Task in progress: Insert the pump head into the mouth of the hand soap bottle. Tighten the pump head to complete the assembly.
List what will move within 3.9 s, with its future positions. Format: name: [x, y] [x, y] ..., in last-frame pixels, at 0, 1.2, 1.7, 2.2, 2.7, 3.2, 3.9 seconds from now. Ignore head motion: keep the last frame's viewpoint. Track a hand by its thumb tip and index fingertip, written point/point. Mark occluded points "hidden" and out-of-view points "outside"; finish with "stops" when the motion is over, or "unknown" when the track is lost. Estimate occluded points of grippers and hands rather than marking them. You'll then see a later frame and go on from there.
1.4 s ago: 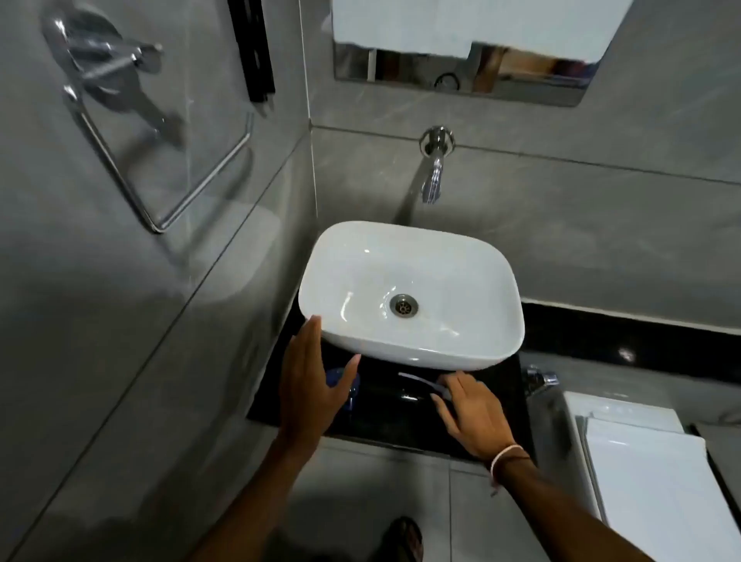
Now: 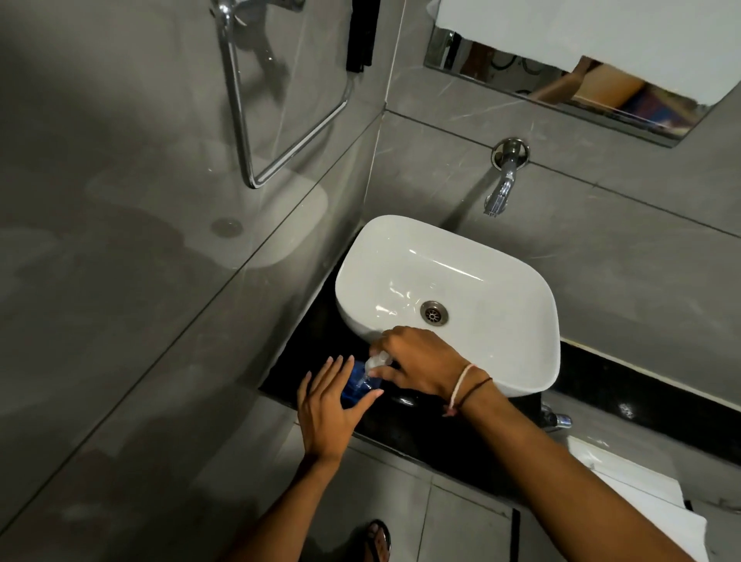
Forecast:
white pump head with tube: [379, 363] [370, 366] [370, 367] [371, 366] [370, 367] [367, 366] [356, 364]
left hand: [379, 391]/[349, 362] [368, 395]/[347, 363] [371, 390]/[352, 359] [368, 395]/[351, 360] [368, 397]/[350, 361] [376, 389]/[350, 359] [364, 390]/[339, 356]
right hand: [373, 369]/[376, 354] [357, 381]/[375, 367] [358, 378]/[360, 361] [359, 374]/[360, 365] [357, 383]/[363, 351] [358, 390]/[371, 366] [370, 375]/[365, 369]

